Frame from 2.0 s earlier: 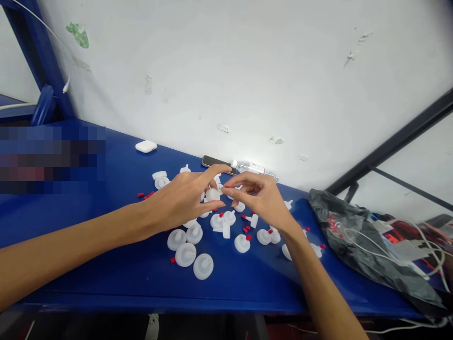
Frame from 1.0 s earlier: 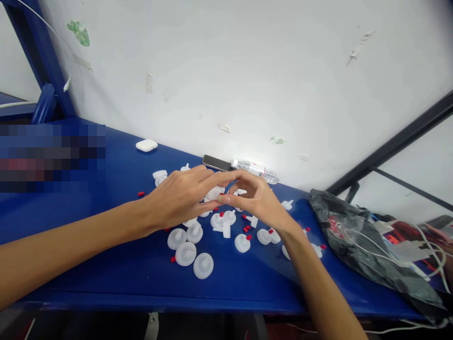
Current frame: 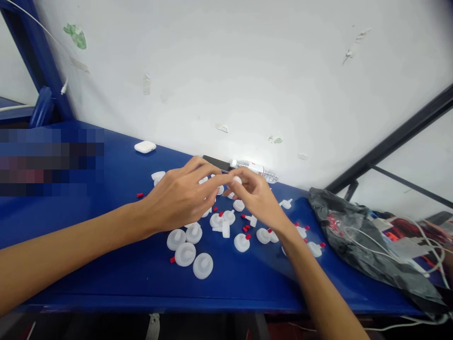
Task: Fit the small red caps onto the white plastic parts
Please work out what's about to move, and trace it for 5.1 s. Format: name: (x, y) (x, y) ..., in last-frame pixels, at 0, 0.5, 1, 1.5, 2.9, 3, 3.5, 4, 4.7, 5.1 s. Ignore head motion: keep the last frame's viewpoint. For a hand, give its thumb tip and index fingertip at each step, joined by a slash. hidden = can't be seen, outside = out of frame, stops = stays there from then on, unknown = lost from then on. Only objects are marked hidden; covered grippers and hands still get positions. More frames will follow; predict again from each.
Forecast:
white plastic spouted part: (236, 181) (230, 190) (225, 196) (223, 200) stops
white plastic spouted part: (229, 217) (229, 217) (229, 217) (229, 217) (229, 217) (229, 217) (229, 217) (229, 217) (221, 220) (221, 223)
left hand: (215, 188)/(231, 178) (208, 197)/(206, 198) (200, 192)/(203, 193) (207, 180)/(208, 183) (211, 187)/(207, 190) (210, 188)/(207, 191) (209, 190)/(207, 193) (208, 191)/(207, 193) (210, 194)/(209, 197) (210, 194)/(207, 198)
right hand: (227, 182)/(225, 184) (228, 180)/(227, 183) (229, 188)/(223, 191) (240, 204)/(245, 205) (244, 218)/(242, 216) (242, 213)/(244, 213) (245, 217)/(241, 219) (239, 217)/(238, 216) (228, 218)/(227, 215) (224, 215)/(226, 220)

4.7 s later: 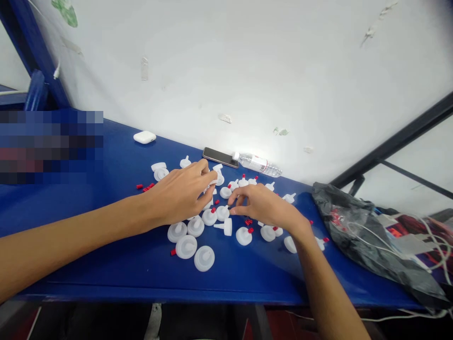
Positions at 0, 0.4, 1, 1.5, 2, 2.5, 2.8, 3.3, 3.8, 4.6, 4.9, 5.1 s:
white plastic part with red cap: (209, 217) (209, 217) (209, 217) (209, 217) (209, 217) (209, 217) (209, 217) (209, 222) (209, 228) (209, 227) (212, 220) (218, 205)
white plastic spouted part: (227, 227) (228, 229) (223, 252) stops
left hand: (212, 186)/(210, 189) (211, 187)/(208, 190) (211, 187)/(207, 191) (212, 188)/(207, 192) (212, 188)/(208, 192) (211, 189)/(208, 192) (211, 189)/(207, 192) (210, 189)/(206, 193) (210, 189)/(205, 194) (211, 189)/(206, 195) (210, 186)/(205, 192) (212, 177)/(208, 183)
right hand: (230, 211)/(229, 208) (226, 209)/(228, 213) (216, 208)/(230, 220) (213, 213)/(221, 218) (215, 213)/(221, 215) (219, 207)/(227, 213) (218, 201)/(229, 209) (211, 214)/(213, 207) (203, 222)/(208, 220) (202, 230)/(210, 227) (207, 221)/(210, 222) (212, 205)/(216, 206)

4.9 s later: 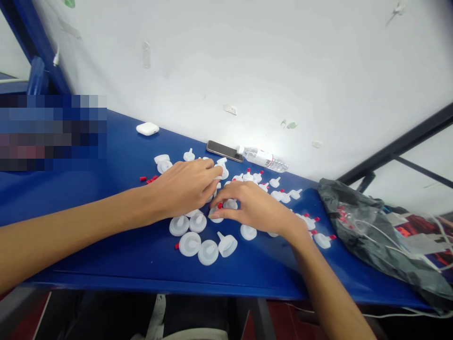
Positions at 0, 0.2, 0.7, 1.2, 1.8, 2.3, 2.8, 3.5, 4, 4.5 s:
white plastic part with red cap: (216, 213) (222, 199) (231, 185) (228, 191) stops
white plastic spouted part: hidden hidden hidden (215, 169) (215, 169) (218, 170) (219, 172) (219, 187) (227, 182) hidden
small red cap: hidden hidden (212, 209) (212, 209) (216, 200) (236, 162) (227, 169) hidden hidden hidden
left hand: (215, 179)/(208, 186) (217, 170)/(213, 176) (213, 165)/(217, 158) (220, 170)/(219, 161) (219, 175)/(219, 160) (222, 175)/(225, 165) (221, 181)/(230, 162) unknown
right hand: (211, 214)/(213, 215) (217, 198)/(221, 200) (226, 181)/(229, 182) (223, 187)/(225, 185) (216, 201)/(215, 204) (237, 163)/(233, 166) (229, 171)/(231, 168) (220, 190)/(214, 185) (219, 182)/(213, 178) (236, 160)/(231, 176)

